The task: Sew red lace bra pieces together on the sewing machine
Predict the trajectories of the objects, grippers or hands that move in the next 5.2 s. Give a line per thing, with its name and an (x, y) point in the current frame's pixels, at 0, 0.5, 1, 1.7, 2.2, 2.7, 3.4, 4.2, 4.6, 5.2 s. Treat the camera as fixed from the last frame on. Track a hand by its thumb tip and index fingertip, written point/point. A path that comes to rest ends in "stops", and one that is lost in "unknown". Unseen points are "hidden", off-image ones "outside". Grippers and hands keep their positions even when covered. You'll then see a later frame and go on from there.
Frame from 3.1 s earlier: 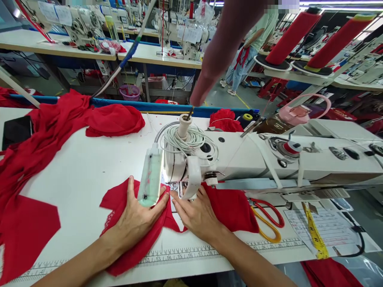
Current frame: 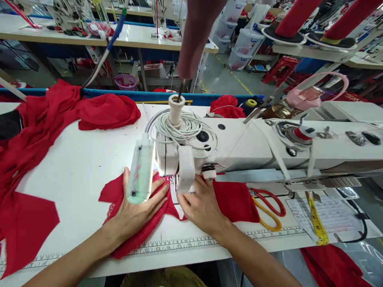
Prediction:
red lace bra: (170, 204) (171, 203) (171, 202) (171, 200) (165, 199) (167, 195) (167, 193) (170, 189) (168, 191) (170, 196)
right hand: (183, 189)/(185, 200) (186, 188)/(185, 198) (193, 179)/(185, 182) (185, 188)/(182, 192) (172, 219)/(169, 208) (173, 219)/(169, 215) (171, 218)/(175, 216) (170, 210)/(169, 193) (181, 209)/(174, 200) (171, 234)/(168, 218)

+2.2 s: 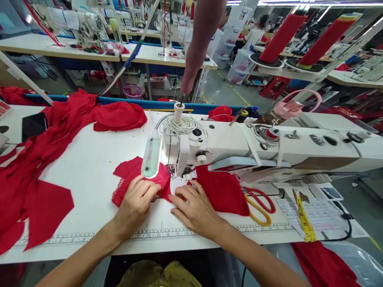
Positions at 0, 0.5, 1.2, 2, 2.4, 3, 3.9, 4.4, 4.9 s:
red lace bra: (167, 190) (168, 186) (168, 185) (171, 183) (170, 184) (171, 188) (172, 185) (174, 190) (172, 200)
left hand: (147, 195)/(163, 189) (153, 193)/(167, 191) (160, 199)/(169, 195) (157, 184)/(169, 179) (158, 185)/(169, 182) (157, 188)/(169, 185) (158, 187)/(168, 182) (159, 182)/(168, 181) (154, 183)/(169, 178)
right hand: (173, 208)/(170, 198) (173, 206)/(170, 204) (172, 205)/(175, 204) (170, 201)/(170, 185) (181, 199)/(174, 192) (171, 221)/(169, 207) (169, 219)/(167, 197) (177, 213)/(183, 192) (184, 203)/(174, 202)

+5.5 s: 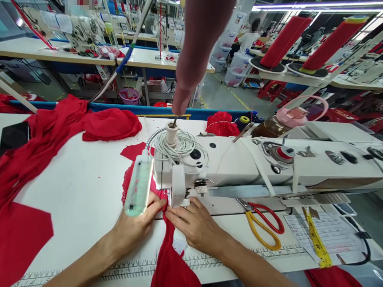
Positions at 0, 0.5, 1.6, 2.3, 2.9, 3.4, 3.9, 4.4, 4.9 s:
red lace bra: (168, 222) (163, 219) (163, 221) (160, 218) (163, 216) (139, 216) (145, 220) (145, 224) (148, 232)
left hand: (147, 207)/(165, 202) (154, 199)/(164, 193) (150, 210)/(164, 202) (151, 204)/(166, 197) (156, 217)/(163, 198) (119, 205)/(120, 189) (138, 241)/(132, 224) (130, 226)/(128, 231) unknown
right hand: (178, 217)/(166, 213) (182, 218)/(164, 207) (179, 219)/(164, 212) (176, 221)/(163, 210) (183, 214)/(169, 207) (184, 211)/(164, 202) (182, 209)/(162, 197) (180, 219)/(166, 215) (162, 231)/(162, 238)

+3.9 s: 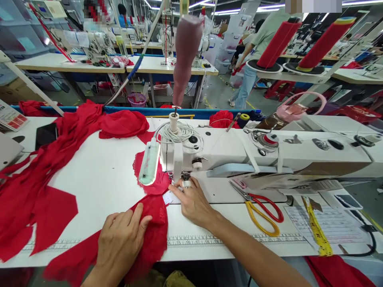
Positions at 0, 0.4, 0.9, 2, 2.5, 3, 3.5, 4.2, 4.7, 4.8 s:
red lace bra: (153, 203) (153, 205) (156, 208) (154, 198) (155, 195) (156, 196) (154, 197) stops
left hand: (147, 217)/(142, 204) (140, 205)/(139, 210) unknown
right hand: (185, 196)/(167, 185) (183, 202)/(170, 199) (167, 206)/(167, 214) (177, 199)/(187, 204) (178, 198)/(189, 202) (182, 190)/(179, 195) (181, 196)/(168, 187) (178, 195)/(168, 187) (179, 200)/(170, 196) (176, 201)/(170, 200)

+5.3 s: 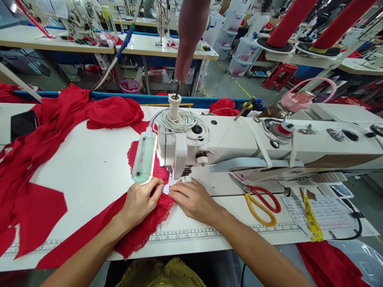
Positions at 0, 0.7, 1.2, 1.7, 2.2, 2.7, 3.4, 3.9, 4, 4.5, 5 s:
left hand: (161, 184)/(162, 187) (160, 187)/(162, 192) (156, 212)/(160, 198) (161, 207)/(159, 193) (167, 198)/(166, 185) (168, 197)/(165, 185) (157, 184)/(156, 184) (152, 180)/(162, 179) (157, 182)/(164, 181) (155, 184)/(164, 183) (141, 174)/(147, 171)
right hand: (176, 193)/(170, 196) (180, 189)/(170, 188) (184, 189)/(167, 181) (184, 188)/(167, 182) (185, 189)/(168, 181) (189, 186)/(175, 181) (184, 188)/(168, 183) stops

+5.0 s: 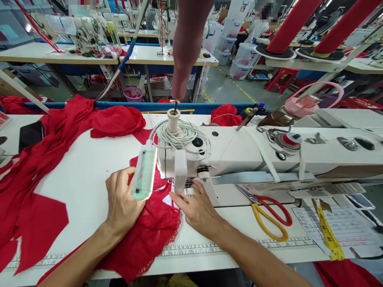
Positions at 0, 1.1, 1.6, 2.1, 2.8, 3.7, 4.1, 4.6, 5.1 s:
left hand: (143, 185)/(148, 181) (158, 213)/(160, 199) (156, 196)/(162, 200) (158, 196)/(165, 193) (162, 195)/(167, 193) (159, 196)/(168, 196) (161, 197)/(168, 194) (164, 204)/(169, 195) (164, 204)/(170, 195)
right hand: (187, 198)/(171, 193) (187, 199)/(170, 192) (186, 198)/(171, 193) (185, 198)/(171, 193) (182, 197)/(173, 197) (191, 197)/(180, 198) (186, 196)/(176, 197) (182, 197)/(168, 192) (184, 196)/(169, 192)

